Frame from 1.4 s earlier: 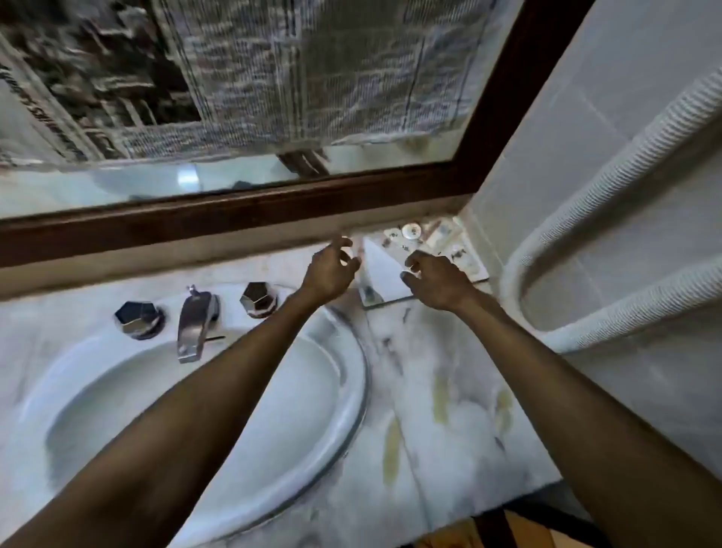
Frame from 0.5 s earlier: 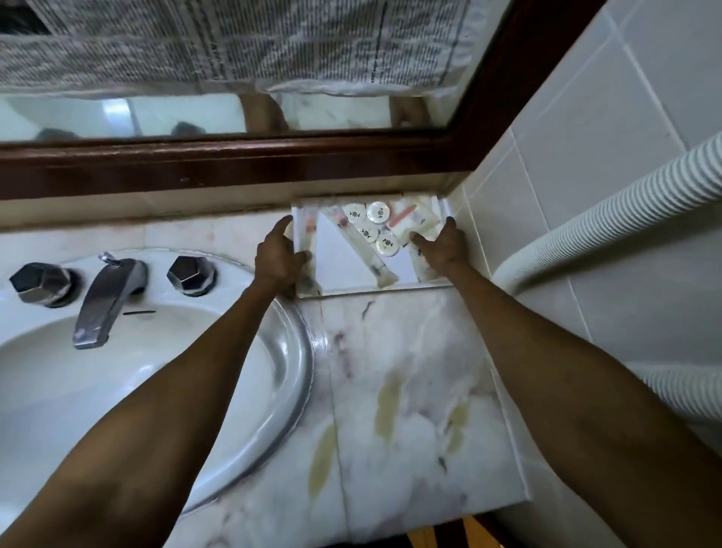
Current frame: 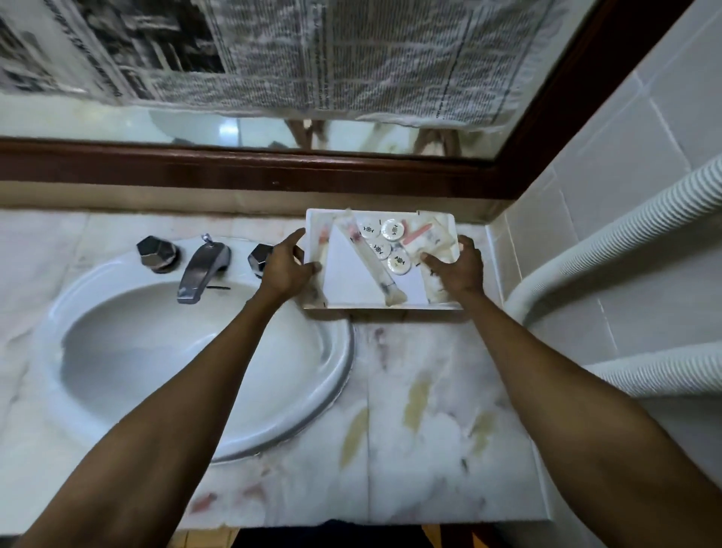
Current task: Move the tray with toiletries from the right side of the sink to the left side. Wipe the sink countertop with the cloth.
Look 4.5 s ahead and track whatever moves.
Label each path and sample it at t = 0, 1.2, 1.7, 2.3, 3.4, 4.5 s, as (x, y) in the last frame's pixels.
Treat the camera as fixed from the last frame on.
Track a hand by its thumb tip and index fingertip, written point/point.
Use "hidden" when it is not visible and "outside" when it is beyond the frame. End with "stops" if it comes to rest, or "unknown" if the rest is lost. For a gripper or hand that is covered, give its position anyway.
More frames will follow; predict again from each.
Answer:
white tray with toiletries: (379, 259) outside outside outside outside outside
left hand: (318, 265)/(303, 230) outside outside outside outside outside
right hand: (419, 256)/(453, 242) outside outside outside outside outside

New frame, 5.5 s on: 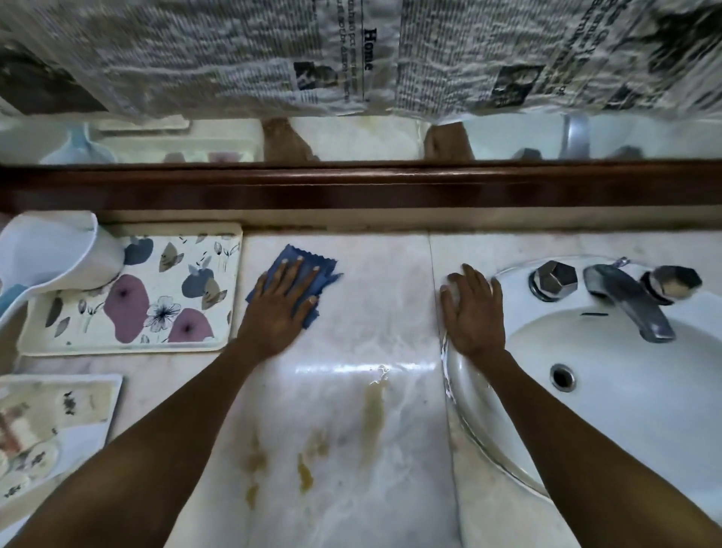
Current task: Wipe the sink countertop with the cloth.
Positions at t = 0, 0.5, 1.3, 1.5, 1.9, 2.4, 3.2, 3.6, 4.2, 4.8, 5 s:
blue cloth: (296, 282) (389, 299) (349, 257) (413, 277) (373, 255) (393, 391) (393, 436) (404, 470) (227, 425) (233, 515) outside
left hand: (310, 299)/(312, 267) (394, 319)/(405, 290) (365, 273)/(363, 245) (427, 296)/(430, 268) (389, 269)/(388, 242) (400, 416)/(412, 383) (408, 468)/(417, 427) (419, 507)/(425, 462) (243, 433)/(242, 397) (255, 533)/(253, 490) outside/(237, 530)
right hand: (447, 291)/(452, 282) (463, 285)/(461, 273) (482, 289)/(479, 270) (482, 290)/(481, 269) (481, 290)/(480, 272) (465, 316)/(469, 293) (469, 390)/(475, 359) (469, 394)/(476, 362) (373, 414)/(376, 380) (361, 415)/(371, 379) (361, 415)/(371, 380)

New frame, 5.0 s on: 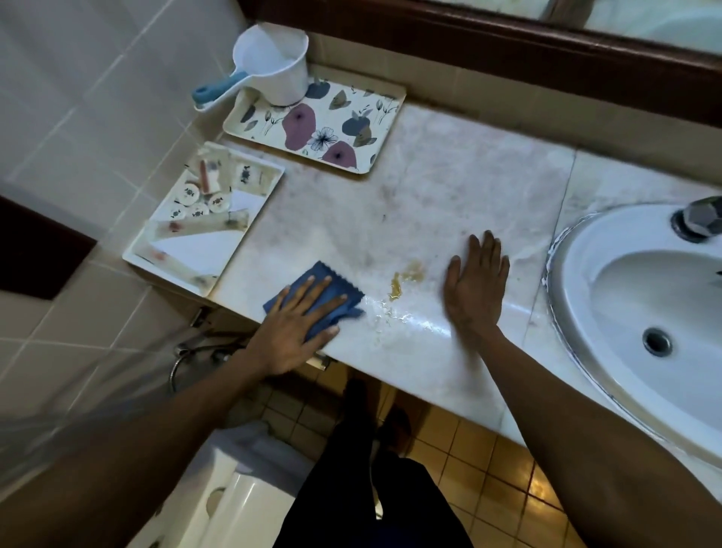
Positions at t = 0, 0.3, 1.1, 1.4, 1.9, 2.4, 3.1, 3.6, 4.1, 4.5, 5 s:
blue cloth: (316, 298) (338, 278) (270, 247) (379, 262) (396, 300) (423, 287) (496, 387) (511, 323) (628, 452) outside outside
left hand: (334, 327)/(341, 292) (357, 302)/(361, 272) (286, 262)/(286, 235) (390, 283)/(401, 257) (396, 323)/(420, 303) (431, 317)/(448, 293) (509, 420)/(527, 390) (542, 347)/(531, 310) (636, 500)/(665, 469) outside outside
right hand: (461, 260)/(478, 240) (461, 261)/(479, 240) (459, 262)/(476, 242) (461, 262)/(475, 242) (494, 280)/(507, 262) (496, 297)/(509, 276) (663, 377)/(661, 362) (706, 420)/(692, 439) outside outside outside

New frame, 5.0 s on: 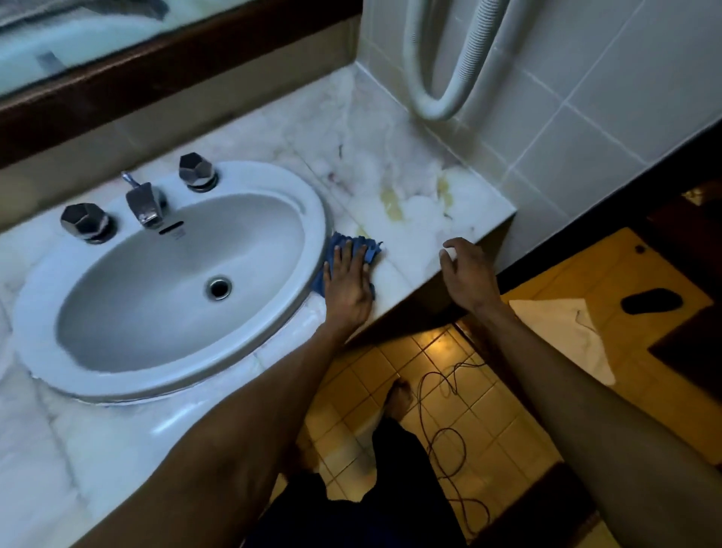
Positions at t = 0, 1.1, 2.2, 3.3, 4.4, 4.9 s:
blue cloth: (347, 260) (361, 226) (383, 232) (468, 208) (336, 155) (267, 127)
left hand: (362, 265)/(361, 246) (378, 238)/(372, 214) (399, 250)/(403, 226) (480, 228)/(491, 213) (359, 161)/(348, 143) (289, 131)/(279, 114)
right hand: (444, 253)/(445, 248) (466, 199)/(471, 183) (466, 202)/(469, 187) (511, 222)/(511, 206) (385, 172)/(393, 154) (356, 139)/(370, 124)

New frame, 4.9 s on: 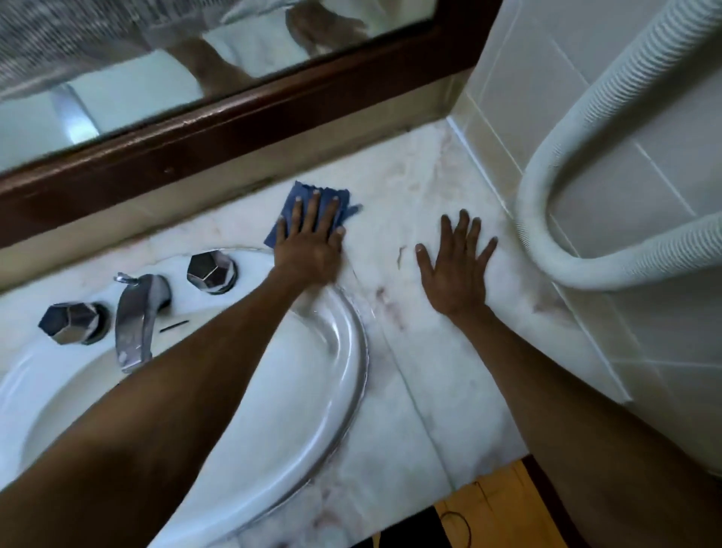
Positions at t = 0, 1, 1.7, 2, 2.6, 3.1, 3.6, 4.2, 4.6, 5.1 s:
blue cloth: (310, 214) (421, 162) (425, 145) (386, 153) (388, 258) (389, 403) (277, 521) outside outside outside
left hand: (337, 225)/(330, 194) (439, 183)/(450, 159) (444, 163)/(454, 141) (404, 174)/(415, 152) (419, 292)/(420, 257) (418, 469)/(423, 425) outside outside outside outside
right hand: (424, 247)/(449, 222) (447, 240)/(461, 220) (452, 239)/(459, 222) (451, 240)/(458, 223) (464, 290)/(469, 262) (440, 339)/(433, 319) (219, 479)/(233, 469) outside/(76, 537) outside outside

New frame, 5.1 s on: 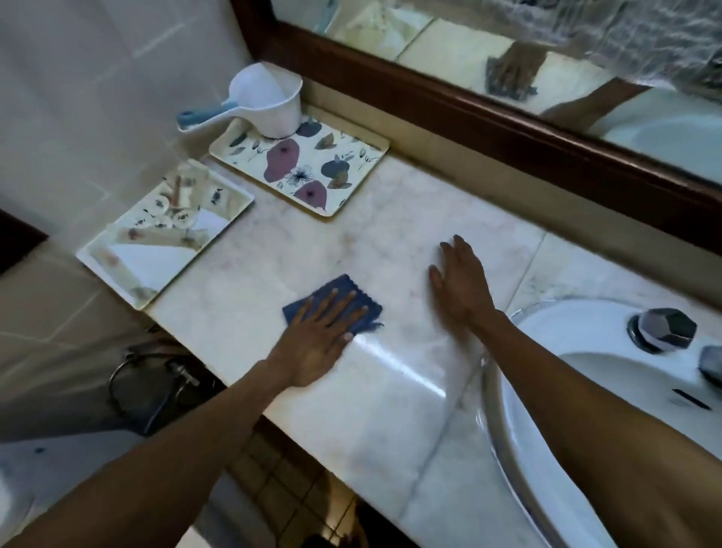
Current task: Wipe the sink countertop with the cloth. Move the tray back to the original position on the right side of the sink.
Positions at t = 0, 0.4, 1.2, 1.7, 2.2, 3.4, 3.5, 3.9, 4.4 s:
white tray with toiletries: (167, 232) (167, 232) (167, 232) (166, 228) (176, 243) (554, 436) (623, 477) outside outside
blue cloth: (334, 310) (373, 277) (371, 239) (382, 230) stops
left hand: (346, 332)/(358, 304) (398, 285)/(399, 258) (273, 228)/(279, 215) (103, 262)/(66, 258) (120, 274)/(81, 252) (447, 428)/(445, 352) (516, 458)/(505, 358) outside outside
right hand: (435, 268)/(448, 247) (433, 262)/(446, 241) (380, 216)/(387, 210) (200, 189)/(224, 169) (205, 220)/(233, 197) (668, 536)/outside outside outside outside

